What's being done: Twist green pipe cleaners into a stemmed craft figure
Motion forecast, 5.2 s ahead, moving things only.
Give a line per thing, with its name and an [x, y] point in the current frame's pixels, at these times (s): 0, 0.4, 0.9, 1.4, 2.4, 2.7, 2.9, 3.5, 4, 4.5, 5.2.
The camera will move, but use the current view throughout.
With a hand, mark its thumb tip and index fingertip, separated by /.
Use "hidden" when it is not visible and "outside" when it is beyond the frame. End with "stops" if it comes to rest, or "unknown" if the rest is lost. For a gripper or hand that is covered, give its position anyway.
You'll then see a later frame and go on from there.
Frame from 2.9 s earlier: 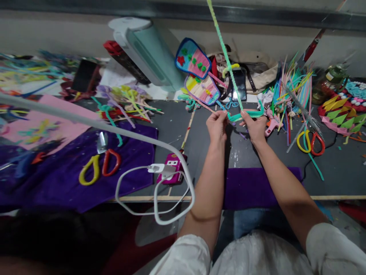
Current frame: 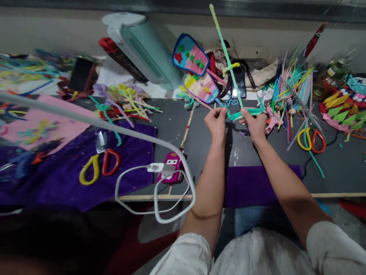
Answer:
green pipe cleaner figure with long stem and yellow crosspiece: [238, 95] [238, 97] [241, 97] [238, 97] [234, 97] [233, 98] [233, 98] [240, 97] [235, 98] [236, 98] [231, 100]

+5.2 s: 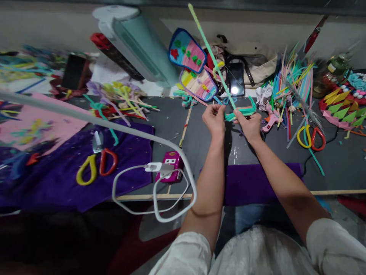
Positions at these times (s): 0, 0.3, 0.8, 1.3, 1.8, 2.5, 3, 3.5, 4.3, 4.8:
green pipe cleaner figure with long stem and yellow crosspiece: [230, 98] [232, 96] [235, 96] [230, 98] [235, 96] [238, 94] [232, 97] [238, 95] [230, 99] [237, 97]
right hand: [234, 109]/[234, 112] [236, 108]/[235, 110] [238, 107]/[237, 110] [234, 110]/[234, 111] [238, 106]/[237, 110] [240, 105]/[239, 109] [236, 110]/[236, 110] [240, 105]/[239, 109] [234, 110]/[234, 112] [239, 106]/[238, 109]

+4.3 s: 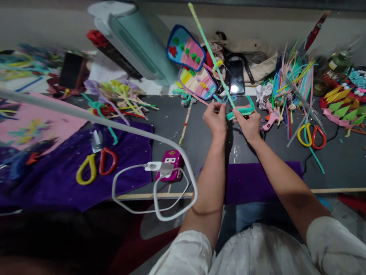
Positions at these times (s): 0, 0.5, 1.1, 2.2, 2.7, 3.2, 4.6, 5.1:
green pipe cleaner figure with long stem and yellow crosspiece: [229, 97] [236, 95] [237, 94] [236, 94] [234, 95] [229, 95] [235, 95] [233, 95]
right hand: [233, 109]/[233, 110] [239, 104]/[238, 108] [240, 104]/[238, 108] [239, 104]/[238, 108] [236, 104]/[237, 109] [234, 107]/[234, 110] [238, 104]/[238, 107] [236, 106]/[236, 109]

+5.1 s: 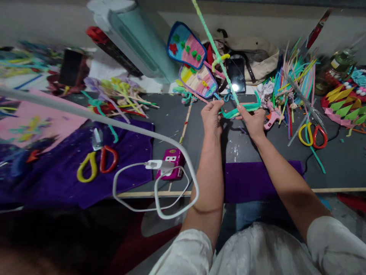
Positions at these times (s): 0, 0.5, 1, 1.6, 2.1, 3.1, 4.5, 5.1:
green pipe cleaner figure with long stem and yellow crosspiece: [234, 93] [235, 94] [238, 92] [235, 94] [245, 89] [241, 85] [238, 84] [236, 84]
left hand: [223, 100]/[221, 104] [225, 102]/[223, 104] [222, 101]/[221, 104] [219, 97]/[219, 107] [230, 100]/[234, 104] [232, 104]/[232, 96] [228, 100]/[231, 98] [226, 102]/[230, 97]
right hand: [237, 104]/[237, 107] [237, 104]/[238, 108] [240, 102]/[241, 106] [239, 103]/[239, 106] [246, 98]/[246, 103] [258, 96]/[259, 103] [257, 98]/[258, 102] [251, 100]/[253, 106]

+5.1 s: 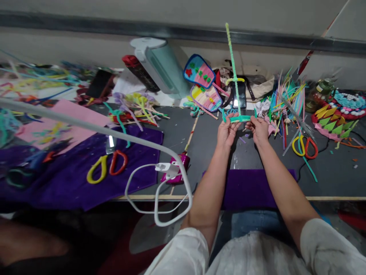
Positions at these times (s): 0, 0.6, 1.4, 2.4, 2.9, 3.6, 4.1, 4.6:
green pipe cleaner figure with long stem and yellow crosspiece: [238, 102] [244, 104] [246, 105] [243, 105] [247, 105] [245, 105] [240, 104] [235, 105]
left hand: [229, 116]/[232, 113] [233, 117]/[234, 112] [237, 121]/[237, 120] [236, 122]/[236, 122] [235, 119]/[237, 120] [235, 118]/[231, 120] [239, 118]/[239, 118] [237, 119]/[236, 116]

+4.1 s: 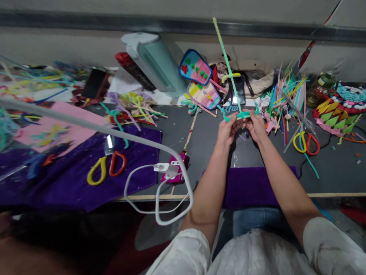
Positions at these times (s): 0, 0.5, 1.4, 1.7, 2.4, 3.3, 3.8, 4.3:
green pipe cleaner figure with long stem and yellow crosspiece: [238, 100] [233, 101] [232, 102] [233, 103] [246, 115] [250, 118] [248, 112] [246, 113]
left hand: [238, 115]/[238, 115] [236, 116]/[235, 113] [235, 115]/[233, 112] [236, 115]/[234, 112] [234, 119]/[234, 121] [238, 125]/[237, 115] [236, 121]/[232, 109] [232, 117]/[232, 112]
right hand: [249, 108]/[245, 114] [248, 110]/[250, 116] [247, 115]/[244, 110] [248, 115]/[246, 110] [265, 102]/[261, 103] [268, 101]/[265, 108] [266, 102]/[265, 104] [268, 101]/[263, 105]

